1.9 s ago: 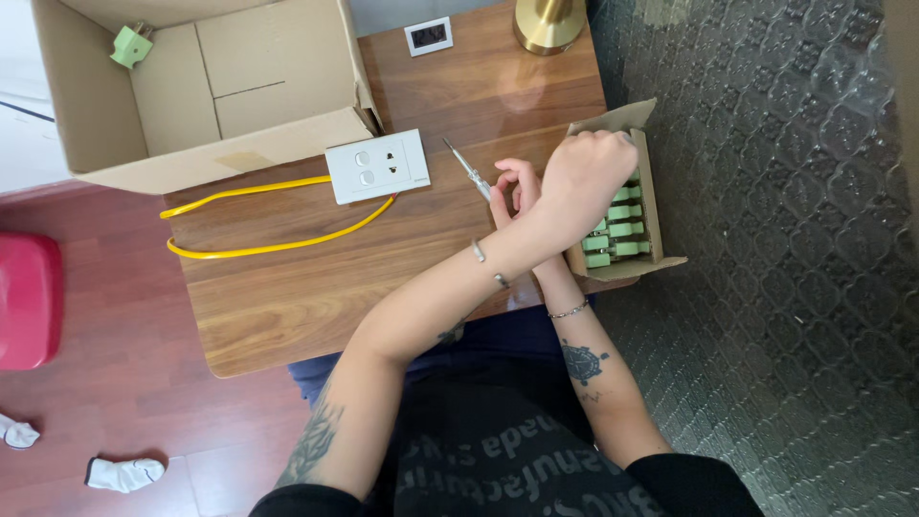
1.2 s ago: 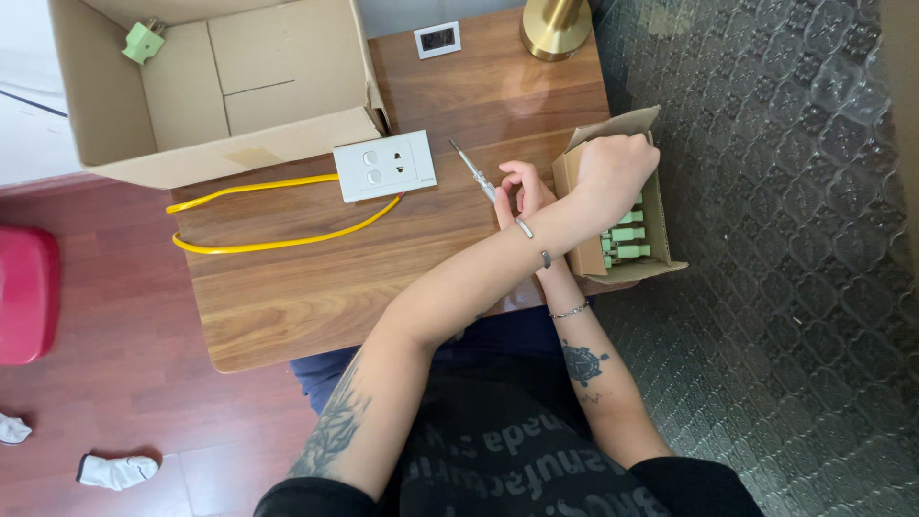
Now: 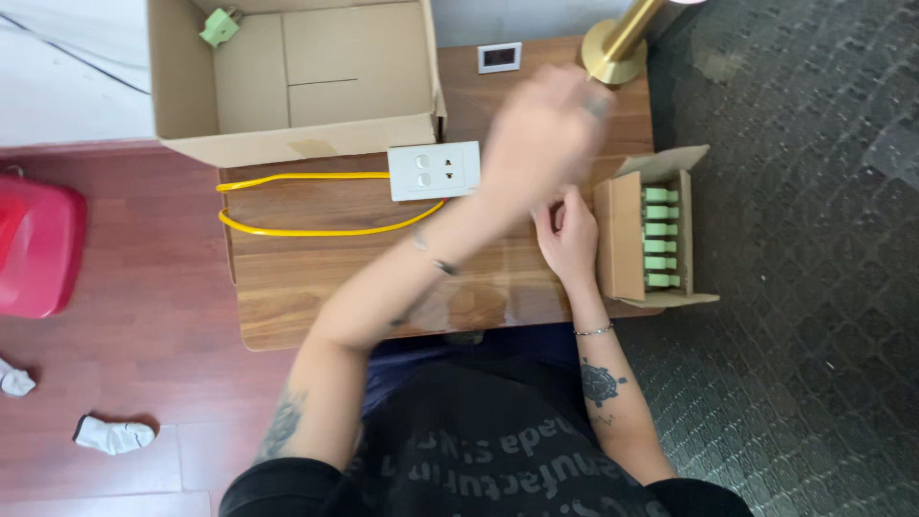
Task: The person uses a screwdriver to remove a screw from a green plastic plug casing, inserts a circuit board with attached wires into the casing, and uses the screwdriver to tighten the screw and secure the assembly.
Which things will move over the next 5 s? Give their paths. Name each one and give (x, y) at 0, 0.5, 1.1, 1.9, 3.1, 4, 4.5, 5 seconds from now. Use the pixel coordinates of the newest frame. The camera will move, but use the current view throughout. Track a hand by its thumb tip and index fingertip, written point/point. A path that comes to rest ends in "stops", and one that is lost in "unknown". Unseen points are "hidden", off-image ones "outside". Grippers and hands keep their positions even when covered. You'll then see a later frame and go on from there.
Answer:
green plug body: (220, 26) (264, 18) (315, 10) (480, 229) (483, 225) (478, 225) stops
clear-handled screwdriver: (521, 189) (521, 189) (521, 189) (521, 189) (524, 194) (515, 209) (505, 208) (499, 209)
left hand: (600, 127)/(588, 104) (228, 12)/outside (321, 24)/(313, 22) (467, 239)/(479, 228) (490, 236)/(482, 216) stops
right hand: (543, 205)/(547, 189) (541, 203)/(544, 189) (543, 205)/(545, 191) (542, 205)/(544, 190) (524, 208)/(539, 206) (500, 209)/(519, 203) (487, 209)/(506, 205) (480, 209)/(499, 206)

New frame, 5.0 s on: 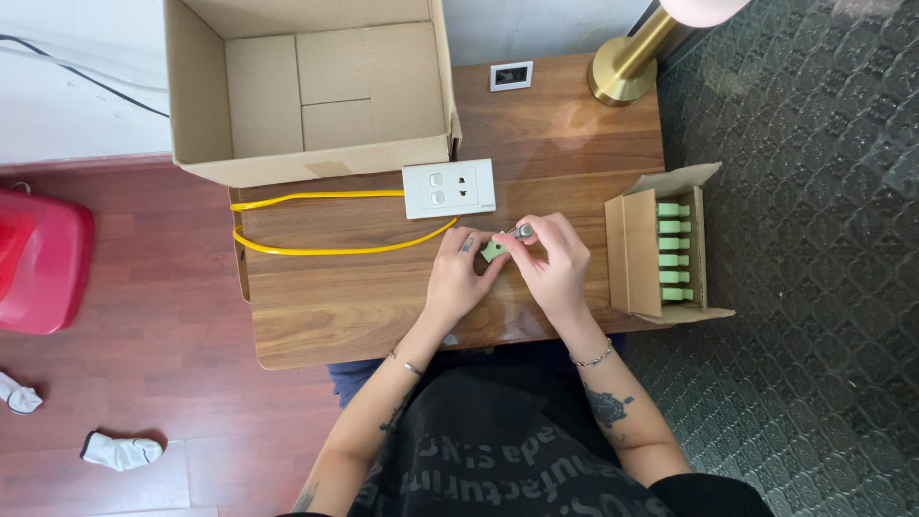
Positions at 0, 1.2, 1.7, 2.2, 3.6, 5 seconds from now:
right hand: (498, 231)/(518, 228) (504, 255)/(512, 236) (519, 243)/(499, 223) (506, 246)/(500, 242) (497, 249)/(507, 237) (495, 257)/(510, 242)

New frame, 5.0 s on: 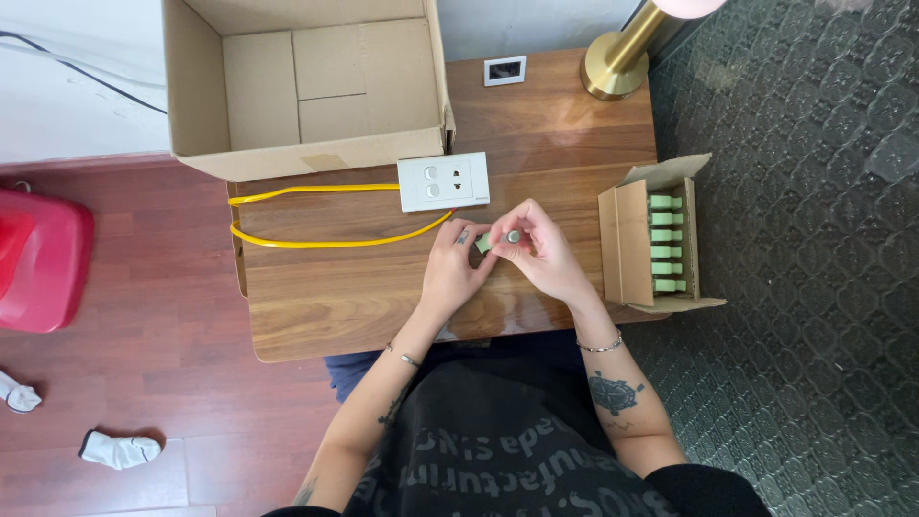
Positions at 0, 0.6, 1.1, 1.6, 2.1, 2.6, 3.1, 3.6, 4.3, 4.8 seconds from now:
right hand: (488, 246)/(503, 231) (494, 245)/(494, 212) (499, 235)/(494, 228) (489, 245)/(503, 227) (508, 229)/(488, 214) (494, 240)/(500, 229) (502, 238)/(492, 208) (494, 242)/(499, 231) (487, 249)/(506, 232) (504, 231)/(486, 226)

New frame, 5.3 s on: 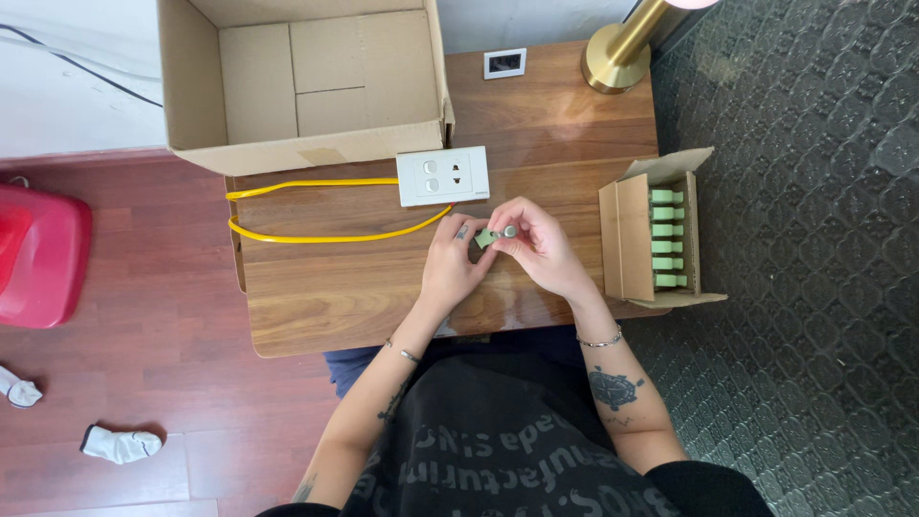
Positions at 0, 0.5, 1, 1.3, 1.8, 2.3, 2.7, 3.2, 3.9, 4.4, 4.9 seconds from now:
green plug cover: hidden hidden hidden hidden hidden hidden hidden (501, 229) (499, 226) (498, 226) (509, 211)
clear-handled screwdriver: (507, 231) (505, 228) (557, 196) (551, 184) stops
left hand: (496, 245)/(491, 226) (496, 244)/(491, 227) (498, 243)/(489, 225) (498, 243)/(491, 224) (492, 248)/(490, 223) (489, 263)/(494, 235) stops
right hand: (491, 238)/(498, 228) (498, 235)/(492, 224) (552, 200)/(558, 199) (555, 210)/(548, 203) (538, 225)/(528, 216) (499, 261)/(500, 237) (499, 263)/(500, 238) (512, 240)/(513, 218) (516, 230)/(507, 220) (514, 230)/(501, 226) (520, 222)/(512, 217)

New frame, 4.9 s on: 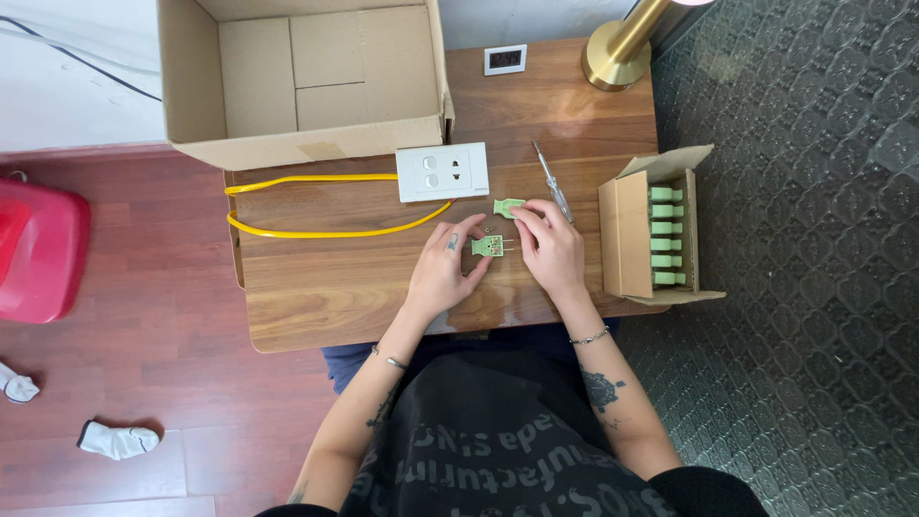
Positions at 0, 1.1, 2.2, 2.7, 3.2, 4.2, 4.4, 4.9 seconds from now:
metal plug pin: hidden (506, 243) (506, 224) stops
left hand: (487, 259)/(484, 216) (487, 259)/(490, 238) (487, 258)/(490, 237) (486, 259)/(490, 237) (487, 262)/(491, 239) (446, 226)/(446, 222) (452, 240)/(453, 237) (466, 252)/(468, 250)
right hand: (519, 218)/(511, 213) (512, 238)/(511, 239) (510, 251)/(510, 247) (513, 247)/(513, 245) (516, 236)/(517, 235) (493, 256)/(495, 235) stops

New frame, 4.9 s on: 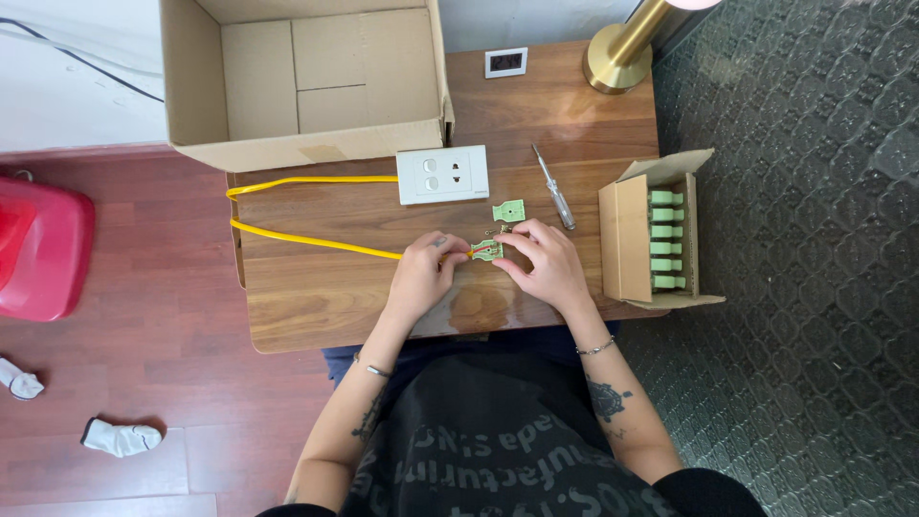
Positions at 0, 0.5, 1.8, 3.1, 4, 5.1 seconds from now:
green plug cover: (508, 211) (508, 211) (508, 211) (508, 211) (515, 214) (491, 250)
right hand: (494, 259)/(497, 239) (494, 260)/(497, 240) (505, 254)/(503, 256) (507, 246)/(507, 243) (523, 215)/(519, 206) (491, 260)/(492, 237)

